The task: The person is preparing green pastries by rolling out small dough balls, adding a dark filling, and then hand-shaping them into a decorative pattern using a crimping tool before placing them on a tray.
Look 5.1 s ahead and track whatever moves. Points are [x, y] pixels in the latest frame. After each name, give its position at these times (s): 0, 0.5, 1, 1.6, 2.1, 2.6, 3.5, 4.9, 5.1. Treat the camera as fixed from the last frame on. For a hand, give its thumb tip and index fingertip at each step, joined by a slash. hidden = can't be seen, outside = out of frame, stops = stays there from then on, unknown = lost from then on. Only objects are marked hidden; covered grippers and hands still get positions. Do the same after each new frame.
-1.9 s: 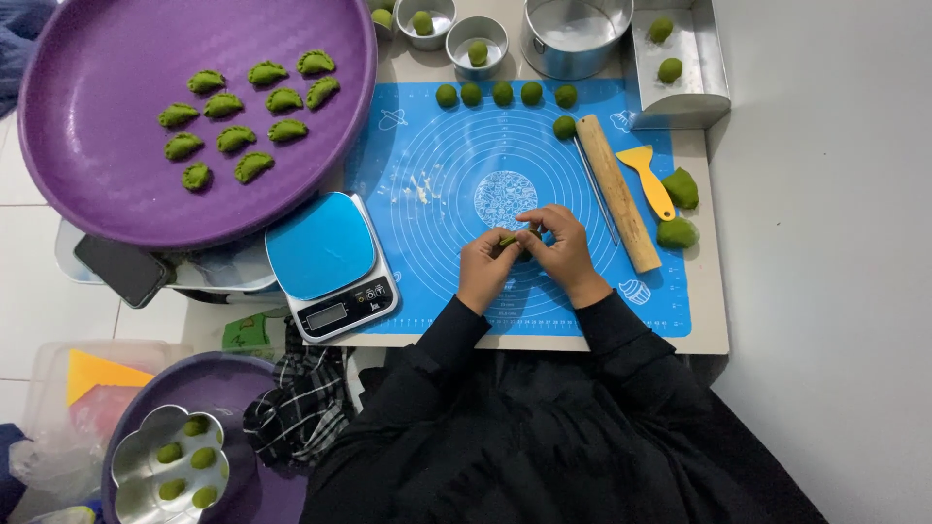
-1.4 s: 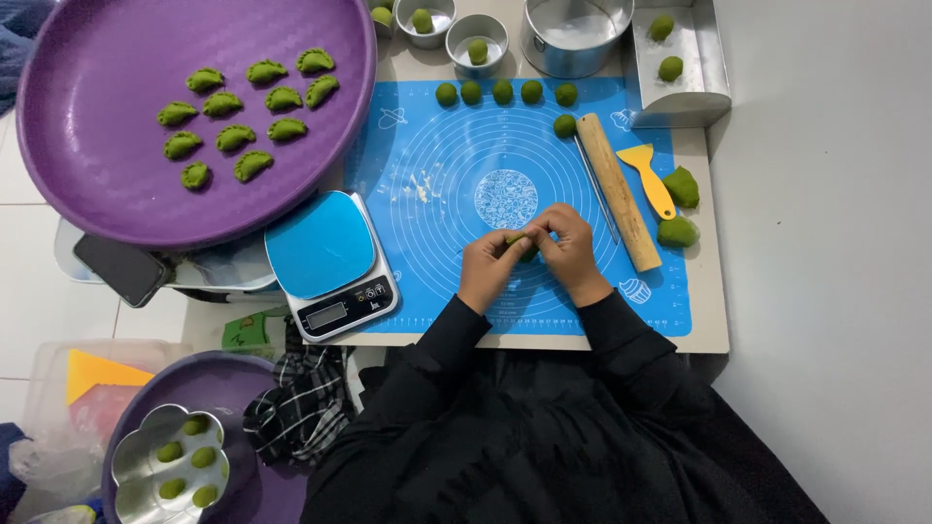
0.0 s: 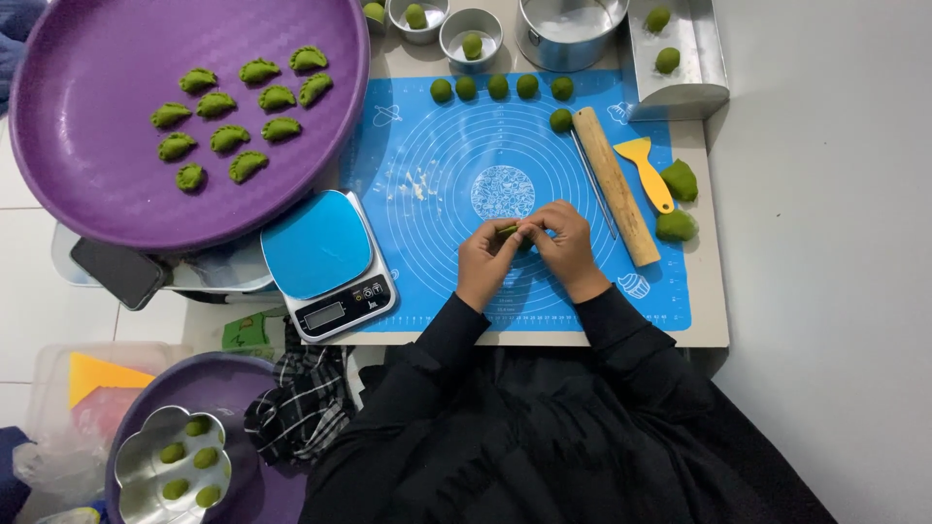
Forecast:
green half-moon dough pastry: [514, 234] [511, 235] [511, 238] [515, 236] [516, 237] [512, 231] [518, 231] [531, 262] [531, 261]
wooden rolling pin: [616, 186] [616, 186] [616, 186] [616, 186] [616, 186] [616, 186] [616, 186] [621, 186] [684, 167]
left hand: [520, 236]/[520, 222] [509, 232]/[504, 212] [499, 225]/[508, 225] [508, 232]/[515, 232] [517, 236]/[519, 233] [508, 229]/[511, 217] [506, 236]/[496, 204] [525, 241]/[531, 230] [523, 240]/[529, 230]
right hand: [516, 223]/[519, 229] [514, 226]/[517, 222] [511, 227]/[516, 212] [517, 220]/[515, 214] [521, 222]/[524, 228] [516, 222]/[521, 227] [525, 218]/[529, 217] [631, 228]/[651, 203] [678, 228]/[706, 200]

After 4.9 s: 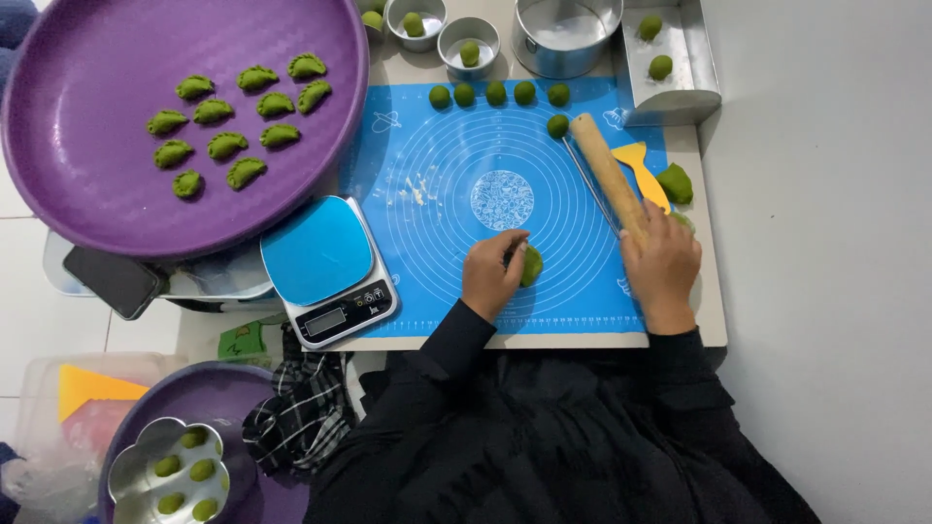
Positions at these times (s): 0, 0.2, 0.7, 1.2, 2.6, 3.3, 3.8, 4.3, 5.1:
wooden rolling pin: [613, 188] [675, 169] [703, 204] [709, 197] stops
thin metal rod: [591, 186] [591, 186] [591, 186] [589, 187] [522, 241] [519, 230] [521, 238] [522, 242] [527, 229]
left hand: [520, 244]/[526, 233] [518, 243]/[524, 233] [519, 246]/[525, 236] [522, 249]/[529, 240] [534, 289]/[487, 244] [542, 291]/[483, 229] [532, 286]/[488, 231] [532, 290]/[501, 232] [540, 283]/[504, 204]
right hand: [625, 229]/[643, 204] [670, 229]/[697, 200] [702, 251]/[707, 221] [598, 225]/[613, 204] [548, 244]/[540, 227] [548, 241]/[538, 210] [552, 235]/[554, 234] [553, 251]/[560, 249] [565, 236]/[568, 235]

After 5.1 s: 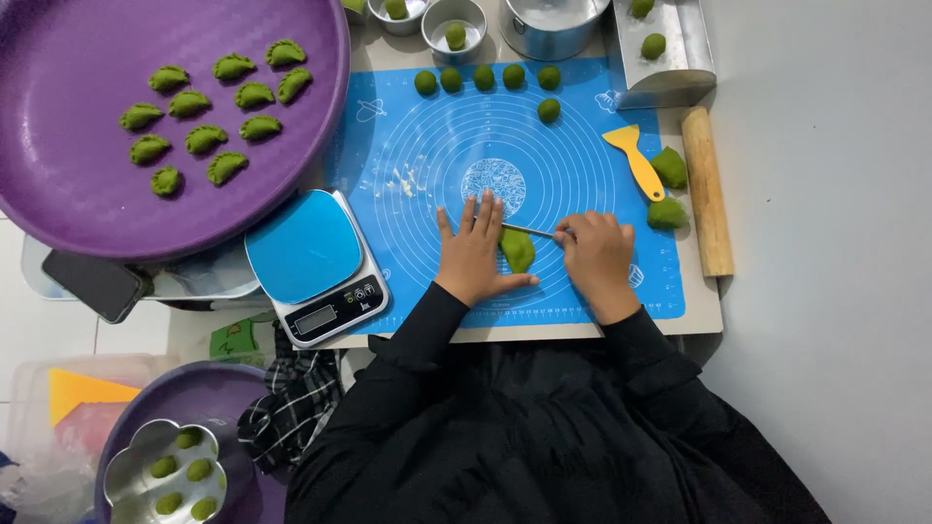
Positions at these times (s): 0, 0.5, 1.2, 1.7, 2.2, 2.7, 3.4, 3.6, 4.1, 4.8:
thin metal rod: [521, 229] [527, 233] [526, 244] [533, 234] [522, 262] [522, 266] [537, 269] [539, 270] [528, 261] [544, 268]
left hand: [535, 282]/[497, 201] [533, 286]/[510, 206] [533, 283]/[528, 206] [551, 256]/[536, 191] [546, 317]/[508, 254] [550, 321]/[500, 258] [551, 352]/[519, 278] [550, 351]/[519, 282] [556, 348]/[525, 280] [562, 366]/[556, 295]
right hand: [560, 233]/[563, 232] [562, 248]/[559, 253] [547, 278]/[557, 281] [545, 264]/[556, 262] [540, 228]/[537, 237] [564, 256]/[538, 240] [552, 274]/[545, 256] [549, 260]/[550, 258] [541, 237]/[540, 238] [559, 234]/[556, 238]

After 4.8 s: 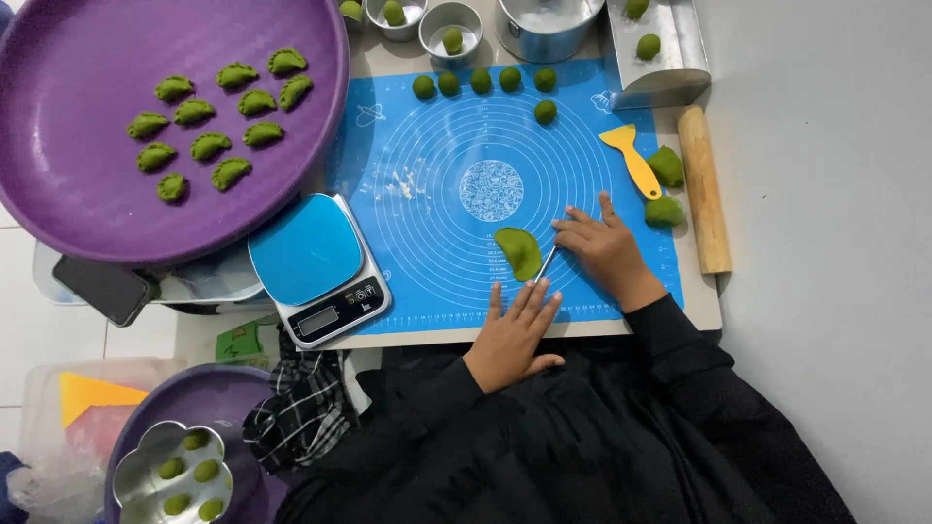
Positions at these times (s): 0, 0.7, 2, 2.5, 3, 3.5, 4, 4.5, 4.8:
thin metal rod: [545, 266] [526, 266] [507, 243] [507, 236] [505, 220] [500, 233] [505, 227] [517, 228] [521, 224]
left hand: [563, 364]/[557, 293] [541, 327]/[504, 270] [514, 281]/[493, 235] [529, 280]/[492, 226] [531, 258]/[484, 198] [529, 274]/[490, 220] [521, 251]/[486, 190] [528, 261]/[505, 200] [535, 250]/[509, 188]
right hand: [560, 231]/[557, 236] [552, 244]/[552, 244] [540, 236]/[532, 240] [543, 233]/[540, 237] [534, 218]/[540, 215] [531, 223]/[537, 220] [538, 222]/[546, 222] [549, 239]/[556, 241] [551, 232]/[558, 232]

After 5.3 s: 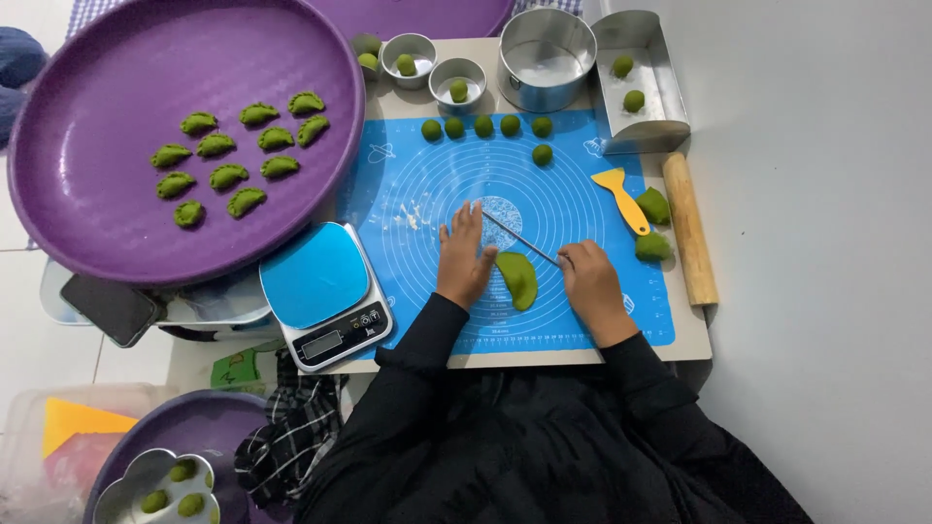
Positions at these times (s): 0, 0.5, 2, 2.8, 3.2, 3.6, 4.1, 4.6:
left hand: [499, 249]/[479, 201] [484, 251]/[477, 202] [511, 269]/[514, 249] [512, 274]/[515, 256] [517, 276]/[522, 264] [522, 282]/[517, 265] stops
right hand: [558, 255]/[561, 254] [507, 286]/[514, 265] [511, 243]/[515, 231] [510, 251]/[514, 256] [517, 246]/[523, 249] [511, 249]/[515, 256] [512, 252]/[510, 239] [528, 255]/[508, 253]

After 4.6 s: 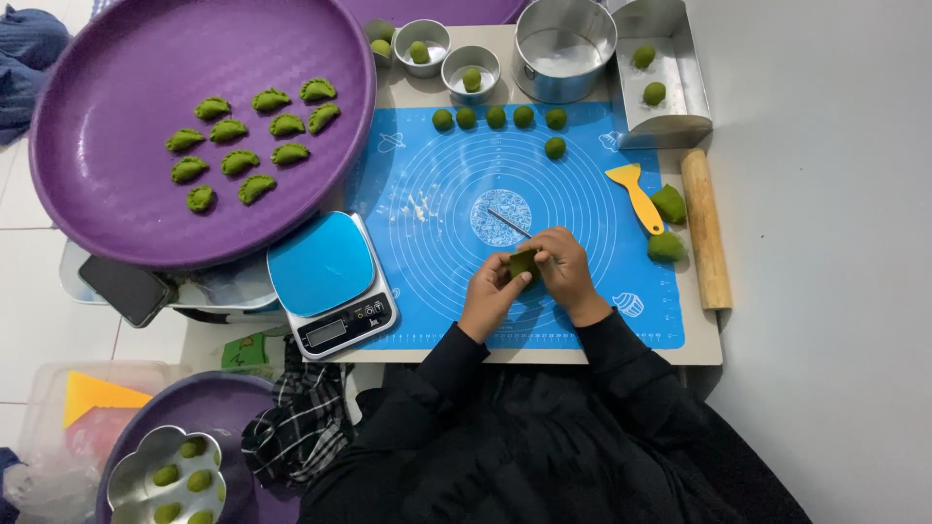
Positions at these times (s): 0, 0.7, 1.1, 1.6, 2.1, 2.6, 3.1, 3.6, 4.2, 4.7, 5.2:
left hand: [529, 278]/[523, 265] [511, 267]/[518, 263] [510, 269]/[517, 267] [516, 268]/[518, 255] [503, 264]/[510, 260] stops
right hand: [535, 255]/[516, 252] [509, 264]/[513, 250] [516, 253]/[517, 257] [516, 252]/[520, 257] [512, 254]/[518, 257] [512, 257]/[515, 249] [512, 257]/[512, 242] [523, 249]/[512, 254] stops

